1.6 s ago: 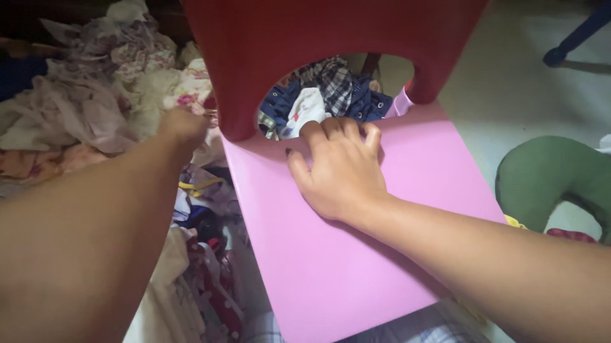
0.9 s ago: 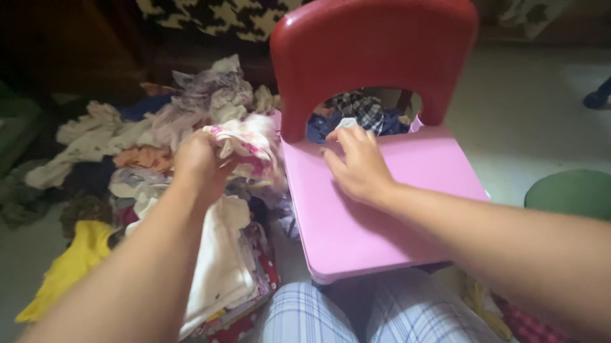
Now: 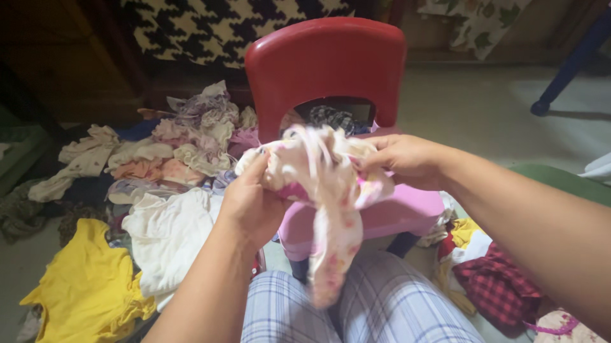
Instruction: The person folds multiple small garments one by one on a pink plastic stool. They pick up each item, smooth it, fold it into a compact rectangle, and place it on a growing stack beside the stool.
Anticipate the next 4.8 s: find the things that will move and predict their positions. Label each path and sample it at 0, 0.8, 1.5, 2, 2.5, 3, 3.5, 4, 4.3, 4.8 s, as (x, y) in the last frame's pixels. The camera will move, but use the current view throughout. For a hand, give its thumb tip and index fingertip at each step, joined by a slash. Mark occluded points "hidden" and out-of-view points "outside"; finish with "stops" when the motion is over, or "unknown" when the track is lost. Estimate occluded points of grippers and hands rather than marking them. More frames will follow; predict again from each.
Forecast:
white floral dress with magenta polka-dot trim: (323, 186) (336, 165) (342, 170) (384, 136) (361, 142) (344, 185) (345, 175) (359, 137) (346, 130) (330, 139)
left hand: (263, 147)/(292, 144) (317, 130)/(309, 71) (292, 128)/(285, 75) (357, 220)/(359, 196) (271, 196)/(270, 178) (273, 183)/(258, 179) (269, 157)/(272, 147) (248, 107)/(253, 112) (241, 61)/(261, 44) (241, 111)/(235, 65)
right hand: (358, 167)/(341, 154) (355, 105)/(351, 119) (382, 100)/(379, 99) (422, 33)/(394, 33) (445, 128)/(440, 128) (403, 149)/(391, 135) (414, 144)/(415, 140) (425, 102)/(415, 94) (434, 90)/(408, 83) (440, 100)/(432, 97)

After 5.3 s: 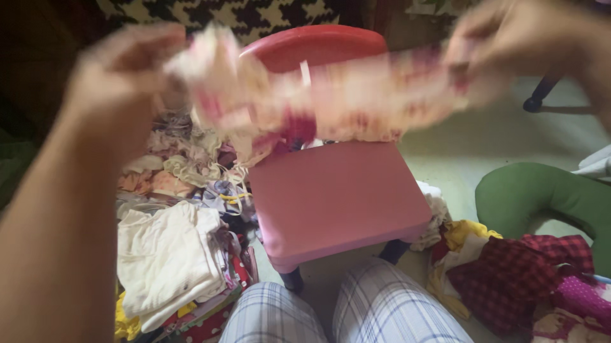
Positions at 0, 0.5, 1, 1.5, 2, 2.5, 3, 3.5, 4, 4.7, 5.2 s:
white floral dress with magenta polka-dot trim: (310, 100) (335, 207) (328, 210) (326, 205) (332, 206) (330, 206) (338, 212) (328, 198) (341, 199) (344, 206) (341, 211)
left hand: (171, 79)/(178, 39) (229, 241)/(234, 236) (238, 165)/(237, 174) (215, 164)/(212, 165) (307, 277)/(307, 258) (310, 274)/(310, 251) (282, 280)/(294, 265) (237, 232)/(240, 235) (245, 222)/(240, 228) (340, 261)/(334, 216) (261, 178)/(242, 182)
right hand: (451, 78)/(446, 74) (440, 209)/(438, 210) (407, 169)/(410, 177) (429, 159)/(429, 164) (434, 162)/(439, 160) (392, 256)/(375, 223) (465, 254)/(442, 241) (430, 177)/(426, 177) (462, 173)/(461, 172) (378, 212)/(381, 178) (380, 160)/(360, 145)

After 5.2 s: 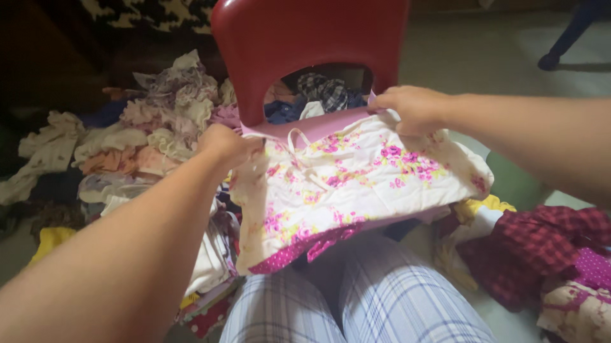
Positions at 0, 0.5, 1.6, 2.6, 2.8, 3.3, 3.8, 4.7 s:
white floral dress with magenta polka-dot trim: (348, 183) (355, 178) (354, 180) (351, 176) (345, 177) (355, 176) (380, 168) (394, 158)
left hand: (258, 147)/(237, 151) (261, 143)/(253, 143) (266, 152)/(256, 141) (302, 184)/(296, 167) (294, 186)/(289, 164) (271, 181)/(270, 193) (290, 171)/(241, 152) (380, 158)/(370, 135)
right hand: (395, 126)/(371, 108) (428, 128)/(423, 117) (445, 115)/(439, 105) (393, 160)/(392, 142) (421, 154)/(425, 136) (450, 148)/(435, 160) (493, 115)/(483, 117) (494, 61)/(485, 61)

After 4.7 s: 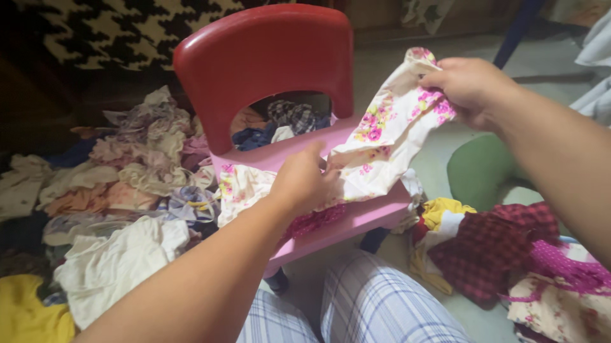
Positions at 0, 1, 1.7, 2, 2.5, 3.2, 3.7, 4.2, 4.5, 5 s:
white floral dress with magenta polka-dot trim: (348, 171) (291, 189) (313, 181) (315, 185) (315, 180) (306, 188) (305, 189) (286, 196) (290, 173) (110, 212)
left hand: (336, 173)/(327, 152) (265, 158)/(266, 163) (259, 149)/(252, 145) (268, 159)/(256, 142) (262, 161)/(261, 125) (295, 187)/(259, 167) (303, 197)/(283, 200) (272, 149)/(289, 154) (270, 161)/(281, 154) (66, 210)/(84, 197)
right hand: (423, 82)/(416, 82) (332, 203)/(320, 148) (377, 179)/(371, 144) (386, 186)/(359, 157) (372, 144)/(363, 135) (322, 191)/(331, 154) (343, 174)/(347, 177) (285, 193)/(285, 166) (307, 149)/(289, 155) (320, 165)/(333, 135)

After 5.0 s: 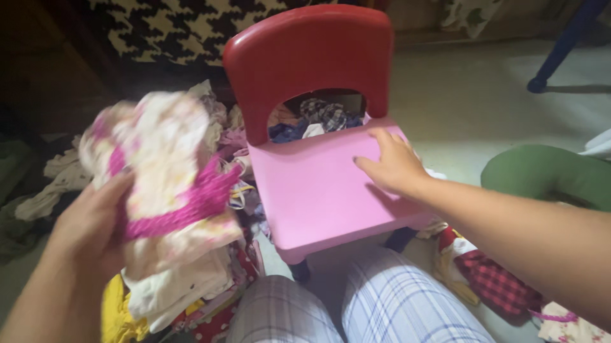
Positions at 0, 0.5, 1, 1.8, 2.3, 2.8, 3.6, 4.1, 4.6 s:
white floral dress with magenta polka-dot trim: (162, 186) (162, 249) (160, 247) (153, 231) stops
pink gingham garment with navy ribbon: (232, 143) (232, 143) (232, 143) (232, 143) (242, 130) (213, 139) (360, 241) (399, 218) (357, 75)
left hand: (127, 179)/(141, 170) (127, 250)/(83, 249) (195, 242)/(163, 225) (257, 166)/(249, 159) (257, 152)/(250, 154) (200, 84)/(196, 81) (247, 27)/(235, 17) (238, 36)/(229, 28) (206, 37)/(193, 10)
right hand: (354, 161)/(369, 133) (360, 184)/(369, 162) (361, 184)/(369, 162) (298, 168)/(306, 144) (299, 162)/(307, 139) (296, 159)/(300, 144) (357, 180)/(326, 177) (433, 216)/(418, 215) (454, 38)/(449, 23)

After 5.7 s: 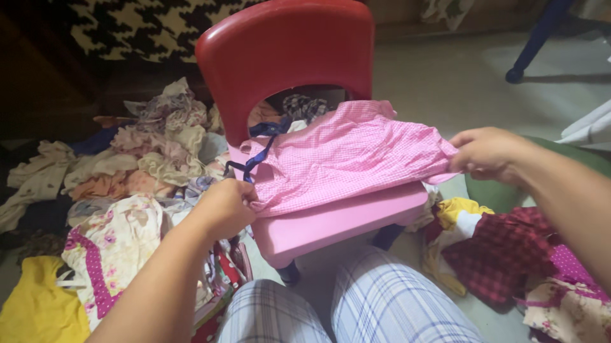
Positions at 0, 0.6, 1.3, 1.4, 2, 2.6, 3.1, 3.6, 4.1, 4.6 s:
pink gingham garment with navy ribbon: (348, 160) (343, 156) (333, 168) (332, 168) (331, 171) (341, 174) (344, 176) (348, 178) (378, 159) (305, 187)
left hand: (248, 212)/(253, 203) (249, 190)/(252, 193) (268, 211)/(262, 207) (266, 209)/(261, 207) (252, 164)/(236, 163) (261, 159)/(248, 153) (237, 166)/(243, 156) (286, 174)/(287, 158) (346, 188)/(352, 149) (274, 168)/(255, 162)
right hand: (453, 169)/(447, 158) (451, 161)/(448, 161) (391, 171)/(392, 150) (396, 168)/(397, 152) (390, 146)/(401, 122) (388, 126)/(377, 107) (423, 140)/(414, 132) (405, 148)/(413, 143) (439, 128)/(435, 115) (340, 127)/(337, 125)

